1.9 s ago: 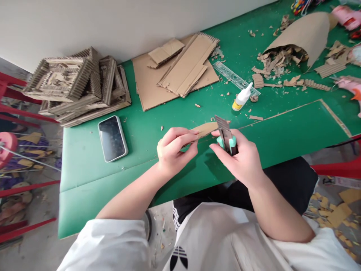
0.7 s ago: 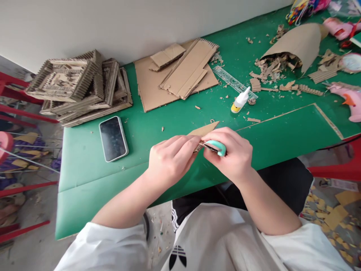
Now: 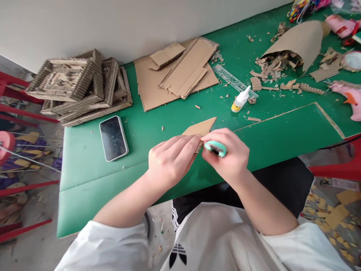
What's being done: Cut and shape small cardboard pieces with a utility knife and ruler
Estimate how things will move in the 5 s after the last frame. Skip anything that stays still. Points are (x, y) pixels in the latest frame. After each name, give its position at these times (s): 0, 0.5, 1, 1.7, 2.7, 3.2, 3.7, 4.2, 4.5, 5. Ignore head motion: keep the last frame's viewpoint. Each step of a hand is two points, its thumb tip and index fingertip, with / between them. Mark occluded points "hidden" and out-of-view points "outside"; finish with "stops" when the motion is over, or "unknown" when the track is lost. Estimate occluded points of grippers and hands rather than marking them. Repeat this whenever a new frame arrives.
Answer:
black and mint utility knife: (215, 148) (218, 153) (235, 141) (219, 151) (223, 146) (242, 127) (216, 143) (248, 128) (239, 130) (217, 146)
left hand: (195, 149)/(202, 142) (197, 150)/(204, 143) (198, 151)/(205, 144) (201, 153)/(207, 145) (201, 153)/(206, 147) (194, 143)/(200, 138) (195, 147)/(202, 144) (182, 130)/(180, 122) (181, 130)/(179, 121) (194, 147)/(204, 141)
right hand: (207, 140)/(205, 141) (205, 148)/(203, 144) (220, 132)/(216, 131) (206, 145)/(203, 144) (215, 135)/(213, 137) (229, 125)/(227, 118) (209, 137)/(206, 137) (235, 119)/(236, 120) (225, 125)/(228, 120) (208, 139)/(204, 136)

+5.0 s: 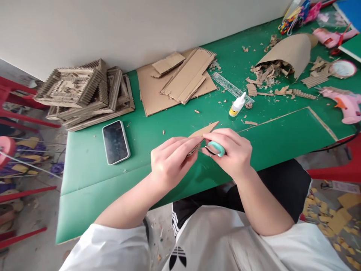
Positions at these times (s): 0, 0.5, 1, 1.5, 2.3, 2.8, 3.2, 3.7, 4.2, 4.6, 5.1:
black and mint utility knife: (215, 148) (219, 144) (219, 154) (244, 138) (242, 134) (247, 137) (246, 141) (209, 145) (226, 146) (226, 146) (219, 146)
squarish cardboard piece: (200, 135) (199, 136) (197, 134) (203, 135) (207, 138) (215, 139) (204, 127) (197, 128) (195, 134) (198, 135) (198, 132)
left hand: (193, 150)/(203, 143) (196, 153)/(206, 148) (198, 156)/(207, 146) (191, 152)/(200, 145) (193, 145)/(194, 137) (201, 157)/(203, 136) (189, 147)/(196, 131) (183, 144)/(192, 129) (184, 144)/(194, 135) (185, 145)/(195, 137) (186, 148)/(196, 136)
right hand: (207, 142)/(203, 139) (212, 135)/(210, 136) (206, 146)/(204, 143) (230, 128)/(229, 126) (223, 128)/(229, 124) (233, 128)/(239, 125) (230, 137)/(234, 133) (206, 151)/(205, 138) (222, 149)/(222, 144) (223, 150)/(222, 147) (220, 149)/(213, 154)

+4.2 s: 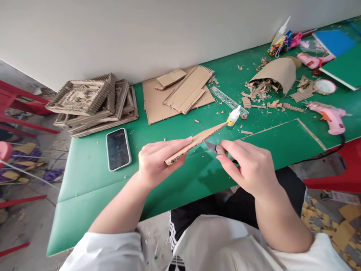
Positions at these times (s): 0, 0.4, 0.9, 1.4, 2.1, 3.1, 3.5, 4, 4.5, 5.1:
black and mint utility knife: (223, 153) (223, 153) (217, 153) (215, 153) (210, 154) (208, 150) (207, 152) (203, 157) (212, 166) (229, 150)
squarish cardboard piece: (196, 142) (198, 143) (198, 140) (198, 139) (197, 140) (193, 138) (193, 137) (192, 134) (188, 131) (194, 140)
left hand: (185, 150)/(194, 142) (187, 151)/(196, 144) (187, 155)/(197, 143) (187, 154)/(195, 143) (187, 155)/(196, 144) (185, 151)/(194, 140) (185, 150)/(194, 139) (185, 149)/(194, 137) (179, 144)/(188, 132) (182, 145)/(184, 142)
right hand: (220, 155)/(219, 151) (221, 156)/(220, 154) (218, 156)/(211, 160) (215, 156)/(209, 159) (207, 155)/(203, 158) (206, 154)/(201, 155) (205, 155)/(201, 156) (200, 160)/(196, 159) (205, 167)/(199, 164) (228, 150)/(217, 145)

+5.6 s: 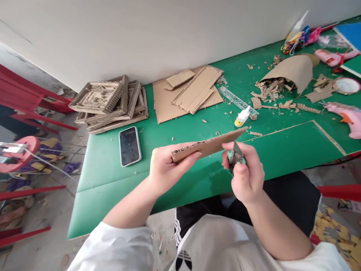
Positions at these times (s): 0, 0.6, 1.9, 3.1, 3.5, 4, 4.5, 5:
black and mint utility knife: (236, 158) (228, 156) (235, 159) (278, 117) (274, 118) (274, 119) (284, 117) (279, 109)
squarish cardboard piece: (208, 145) (207, 145) (185, 135) (203, 144) (204, 145) (207, 147) stops
left hand: (197, 153)/(203, 145) (198, 154)/(209, 144) (173, 138)/(166, 135) (184, 142)/(184, 140) (208, 161)/(204, 138) (210, 157)/(205, 135) (196, 113)/(193, 105) (185, 126)/(193, 119)
right hand: (234, 165)/(223, 148) (216, 158)/(217, 154) (238, 141)/(234, 151) (264, 108)/(272, 95) (266, 121)/(268, 111) (264, 122)/(269, 113) (273, 108)/(268, 111) (273, 110)/(263, 103)

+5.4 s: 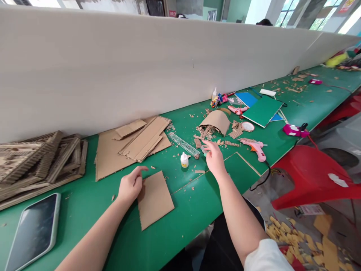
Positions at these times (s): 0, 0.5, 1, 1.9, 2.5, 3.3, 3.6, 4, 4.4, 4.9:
creased rectangular cardboard piece: (130, 128) (130, 128) (130, 128) (129, 127) (129, 124) (131, 125) (137, 159) (146, 176) (148, 179) (139, 182)
left hand: (139, 176)/(145, 173) (144, 157)/(134, 145) (143, 155)/(142, 148) (127, 129)/(116, 128) (125, 131)/(114, 120) (119, 134)/(119, 133) (114, 176)/(118, 175) (124, 202)/(133, 199) (138, 193)/(142, 176) (140, 188)/(140, 193)
right hand: (210, 153)/(201, 141) (206, 147)/(207, 137) (204, 148)/(205, 139) (205, 146)/(205, 140) (202, 149)/(201, 145) (200, 152)/(198, 150) (202, 152)/(201, 143) (159, 184)/(149, 179) (156, 179)/(158, 178) (157, 181)/(153, 174)

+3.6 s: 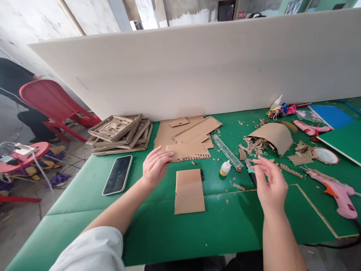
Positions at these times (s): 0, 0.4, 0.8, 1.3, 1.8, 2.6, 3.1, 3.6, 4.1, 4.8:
creased rectangular cardboard piece: (187, 152) (191, 171) (190, 174) (182, 172) (167, 153) (173, 155) (179, 160) (177, 159) (177, 160) (184, 170)
left hand: (169, 160)/(172, 160) (173, 185)/(180, 186) (184, 183)/(188, 168) (183, 178)/(181, 182) (169, 160)/(168, 159) (173, 162)/(170, 159) (176, 167)/(176, 161) (174, 166)/(175, 159) (174, 167)/(175, 163) (185, 179)/(184, 169)
right hand: (254, 168)/(255, 158) (202, 183)/(195, 175) (200, 177)/(200, 176) (199, 179)/(196, 170) (194, 189)/(192, 183) (191, 194)/(188, 185) (191, 193)/(188, 184) (193, 191)/(190, 183) (192, 192)/(189, 183) (197, 179)/(199, 178)

